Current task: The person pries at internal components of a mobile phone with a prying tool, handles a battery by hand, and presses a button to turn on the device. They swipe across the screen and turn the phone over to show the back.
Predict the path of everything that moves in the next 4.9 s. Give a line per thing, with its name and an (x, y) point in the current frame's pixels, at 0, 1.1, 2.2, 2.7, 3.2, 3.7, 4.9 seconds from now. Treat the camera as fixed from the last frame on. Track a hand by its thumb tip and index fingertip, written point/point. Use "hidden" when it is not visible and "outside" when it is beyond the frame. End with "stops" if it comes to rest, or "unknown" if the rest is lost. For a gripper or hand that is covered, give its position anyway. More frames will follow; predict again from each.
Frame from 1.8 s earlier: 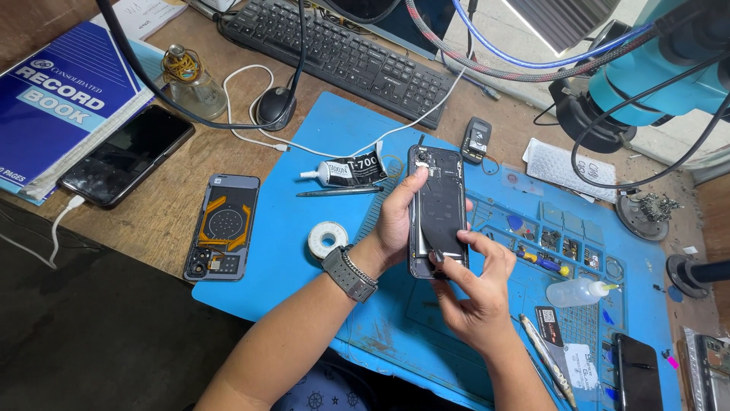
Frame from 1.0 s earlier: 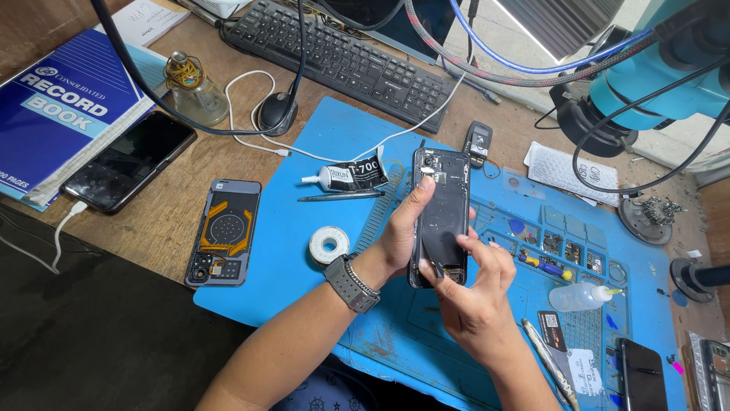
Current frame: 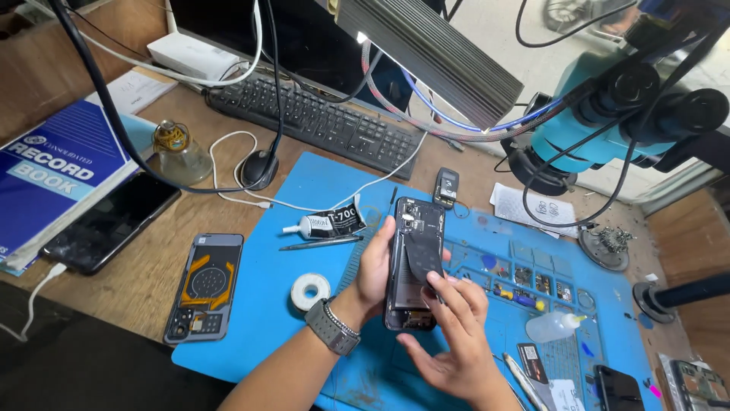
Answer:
black Infinix smartphone with exposed back: (415, 263) (413, 260) (407, 261) (408, 260) (408, 259) (405, 258) (413, 242)
left hand: (391, 217)/(446, 251) (397, 221)/(435, 249) (394, 221)/(415, 232) (394, 219)/(429, 250) (391, 221)/(428, 246) (384, 214)/(428, 248) (386, 208)/(423, 205)
right hand: (404, 337)/(424, 297) (419, 316)/(428, 298) (423, 309)/(424, 309) (415, 312)/(413, 309) (401, 323)/(401, 315) (400, 324)/(402, 310) (415, 304)/(420, 306)

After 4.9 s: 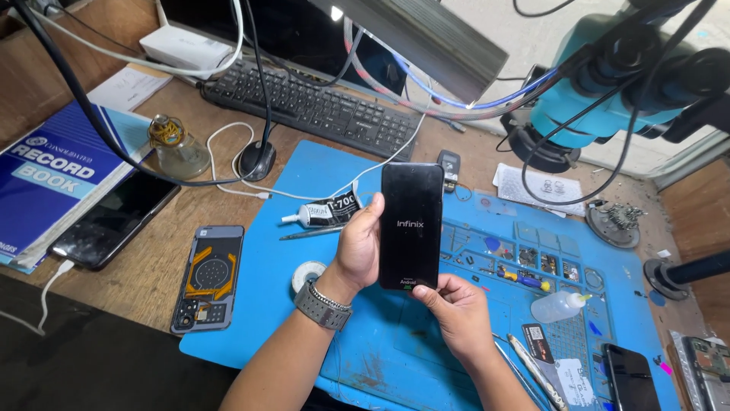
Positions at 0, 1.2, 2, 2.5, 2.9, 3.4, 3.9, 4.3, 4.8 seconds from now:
left hand: (380, 192)/(419, 188) (384, 200)/(409, 201) (392, 200)/(421, 210) (390, 194)/(421, 208) (385, 198)/(429, 200) (384, 195)/(422, 197) stops
right hand: (416, 289)/(421, 290) (424, 290)/(420, 280) (426, 284)/(415, 277) (424, 285)/(413, 278) (424, 284)/(414, 276) (421, 289)/(413, 279) stops

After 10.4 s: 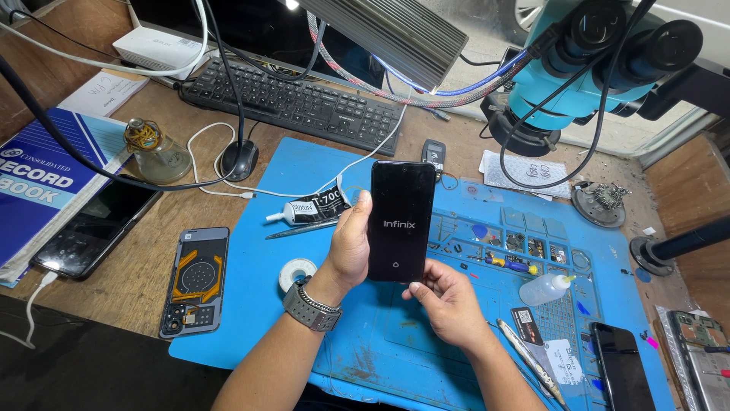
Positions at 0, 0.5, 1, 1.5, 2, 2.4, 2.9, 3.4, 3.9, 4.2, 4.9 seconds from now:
black Infinix smartphone with exposed back: (399, 221) (400, 222) (400, 222) (400, 223) (401, 223) (402, 223) (404, 223) (405, 227) (409, 230) (410, 231) (417, 237)
left hand: (367, 191)/(407, 188) (367, 191)/(406, 189) (367, 192)/(406, 187) (368, 192)/(407, 187) (368, 192)/(406, 187) (369, 193)/(408, 192) (369, 196)/(407, 198) (369, 201)/(404, 196) (377, 202)/(412, 196) (378, 203)/(414, 203) (386, 206)/(422, 211)
right hand: (411, 285)/(402, 276) (411, 285)/(401, 274) (410, 284)/(400, 274) (411, 285)/(400, 275) (411, 285)/(401, 275) (411, 284)/(401, 274) (412, 282)/(403, 276) (400, 282)/(411, 265) (441, 259)/(417, 276) (443, 258)/(417, 275) (400, 286)/(404, 271)

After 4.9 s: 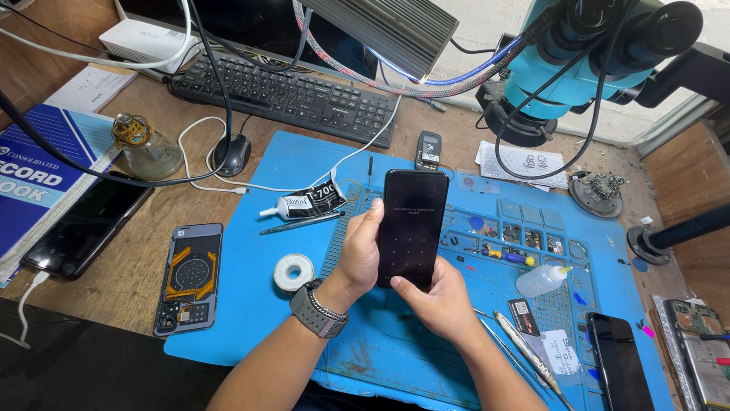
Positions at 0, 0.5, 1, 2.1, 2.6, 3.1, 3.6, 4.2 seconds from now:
left hand: (380, 199)/(416, 204) (381, 200)/(418, 204) (383, 198)/(416, 203) (413, 233)/(415, 205) (403, 236)/(419, 213) (396, 224)/(410, 212) (394, 222)/(405, 218) (391, 223)/(403, 218)
right hand: (396, 280)/(400, 265) (395, 279)/(400, 263) (395, 281)/(401, 262) (400, 275)/(406, 279) (408, 278)/(410, 262) (415, 288)/(403, 274) (410, 280)/(405, 275) (409, 278)/(403, 274)

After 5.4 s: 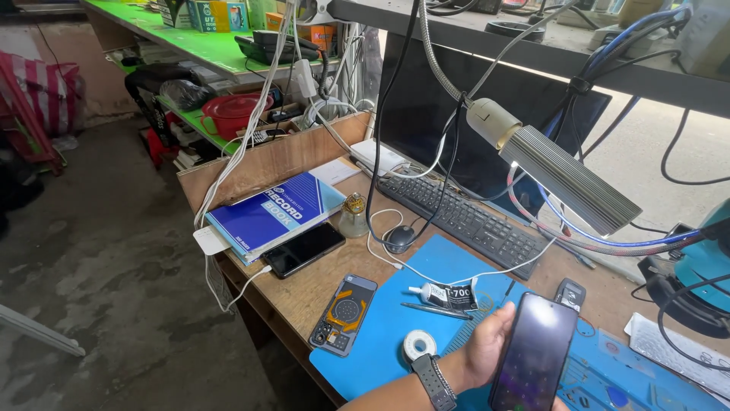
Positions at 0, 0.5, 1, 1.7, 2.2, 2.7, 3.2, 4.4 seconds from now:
black Infinix smartphone with exposed back: (534, 356) (525, 353) (527, 363) (554, 357) (551, 376) (546, 383) (543, 384) (548, 370)
left hand: (513, 299)/(565, 326) (500, 288)/(565, 327) (496, 298)/(567, 344) (560, 377)/(567, 343) (527, 402)/(579, 343) (517, 409)/(582, 354) (516, 410)/(583, 359) (539, 410)/(579, 347)

